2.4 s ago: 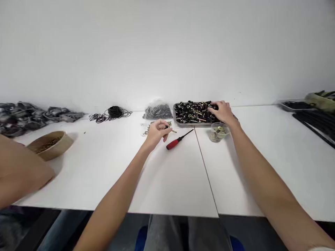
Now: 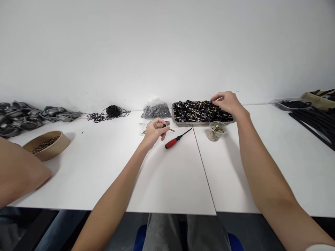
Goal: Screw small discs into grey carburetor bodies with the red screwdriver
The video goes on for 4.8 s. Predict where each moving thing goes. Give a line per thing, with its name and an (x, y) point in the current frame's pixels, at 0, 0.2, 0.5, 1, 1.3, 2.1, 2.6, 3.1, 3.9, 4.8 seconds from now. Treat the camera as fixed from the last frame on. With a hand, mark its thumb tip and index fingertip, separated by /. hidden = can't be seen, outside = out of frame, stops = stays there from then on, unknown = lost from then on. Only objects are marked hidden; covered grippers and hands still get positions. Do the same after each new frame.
brass shaft with black lever: (168, 128) (168, 128) (168, 128) (168, 128) (168, 128) (168, 128) (168, 128) (169, 128) (169, 128) (174, 133)
left hand: (171, 127)/(165, 126) (171, 127)/(165, 126) (171, 127)/(165, 126) (171, 127)/(165, 126) (171, 127)/(165, 126) (172, 127)/(166, 126) (172, 127)/(166, 126) (172, 127)/(166, 126) (172, 127)/(165, 126) (178, 137)/(175, 131)
right hand: (214, 104)/(210, 102) (216, 109)/(214, 107) (215, 111)/(213, 108) (198, 103)/(197, 100) (193, 111)/(190, 109) (208, 119)/(205, 117) (196, 105)/(192, 103) (192, 110)/(183, 109) (194, 107)/(187, 106) (179, 136)/(177, 132)

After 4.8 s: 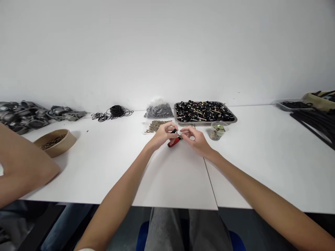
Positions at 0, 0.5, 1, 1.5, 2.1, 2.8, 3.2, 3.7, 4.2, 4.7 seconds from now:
left hand: (180, 136)/(177, 131) (183, 137)/(179, 133) (182, 135)/(178, 130) (182, 136)/(179, 131) (183, 137)/(180, 133) (184, 136)/(178, 130) (184, 136)/(177, 131) (183, 135)/(178, 131) (182, 134)/(179, 132) (181, 129)/(177, 136)
right hand: (181, 135)/(179, 132) (181, 137)/(178, 135) (180, 137)/(178, 134) (179, 138)/(180, 132) (179, 139)/(180, 132) (179, 139)/(179, 136) (179, 139)/(178, 137) (180, 139)/(178, 139) (179, 139)/(178, 139) (180, 135)/(180, 134)

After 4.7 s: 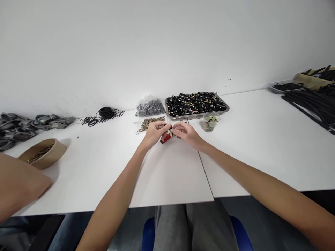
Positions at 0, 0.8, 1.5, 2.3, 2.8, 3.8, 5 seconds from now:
brass shaft with black lever: (171, 129) (172, 132) (166, 128) (162, 130) stops
left hand: (172, 124)/(169, 131) (174, 126)/(171, 132) (168, 122)/(165, 124) (164, 126)/(162, 127) (161, 125)/(162, 126) (137, 133)/(138, 131) unknown

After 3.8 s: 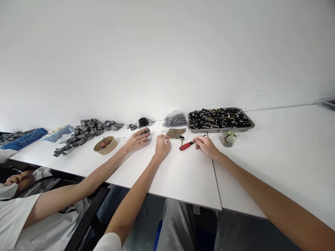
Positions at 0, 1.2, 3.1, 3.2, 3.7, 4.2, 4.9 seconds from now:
grey carburetor body: (145, 133) hidden (192, 144) (192, 144) (194, 145) (194, 144) (197, 144)
right hand: (196, 140)/(193, 143) (195, 140)/(193, 143) (189, 142)/(193, 139) (191, 138)/(192, 134) (192, 138)/(192, 135) (194, 137)/(195, 134) (195, 135)/(196, 134)

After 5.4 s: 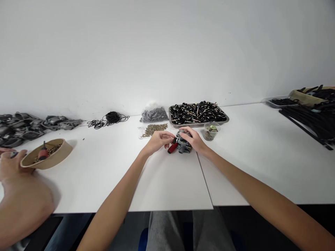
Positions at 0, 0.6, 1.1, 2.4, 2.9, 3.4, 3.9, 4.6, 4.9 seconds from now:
red-handled screwdriver: (174, 146) (174, 146) (174, 146) (170, 142) (151, 127) (145, 125) stops
brass shaft with black lever: (174, 141) (175, 141) (174, 141) (175, 148) stops
small brass disc: hidden hidden hidden hidden hidden (218, 111) (207, 114) (189, 127) (184, 141)
left hand: (176, 139)/(175, 138) (176, 139)/(174, 139) (176, 139)/(173, 141) (169, 147)/(172, 144) (153, 120)/(153, 122) (143, 120)/(143, 120) stops
right hand: (180, 133)/(179, 130) (180, 133)/(179, 130) (179, 133)/(177, 130) (216, 118)/(211, 115) (216, 118)/(214, 115) (219, 109)/(219, 108) (206, 113)/(207, 112) (190, 126)/(190, 125) (184, 138)/(181, 137)

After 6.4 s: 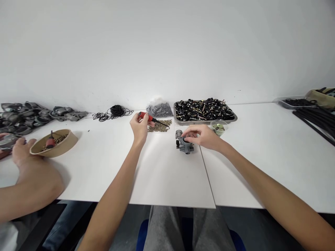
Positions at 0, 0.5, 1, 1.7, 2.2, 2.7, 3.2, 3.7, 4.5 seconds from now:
red-handled screwdriver: (152, 119) (151, 119) (151, 118) (149, 119) (155, 117) (164, 120) (164, 122) (164, 122) (186, 108)
brass shaft with black lever: (178, 144) (178, 144) (178, 145) (179, 159) stops
grey carburetor body: (185, 144) (185, 144) (185, 141) (188, 156) stops
small brass disc: (186, 139) (186, 140) (186, 141) (190, 155) stops
left hand: (148, 114)/(147, 116) (148, 114)/(147, 116) (147, 114)/(146, 115) (144, 115)/(144, 116) (150, 112)/(148, 114) (160, 115)/(158, 117) (160, 116)/(159, 117) (160, 116)/(160, 117) (197, 104)/(197, 90)
right hand: (185, 139)/(183, 137) (185, 139)/(182, 135) (183, 151)/(177, 133) (191, 165)/(176, 139) (182, 134)/(182, 131) (182, 134)/(182, 133) (182, 135)/(183, 136) (183, 136)/(183, 136) (187, 149)/(185, 145)

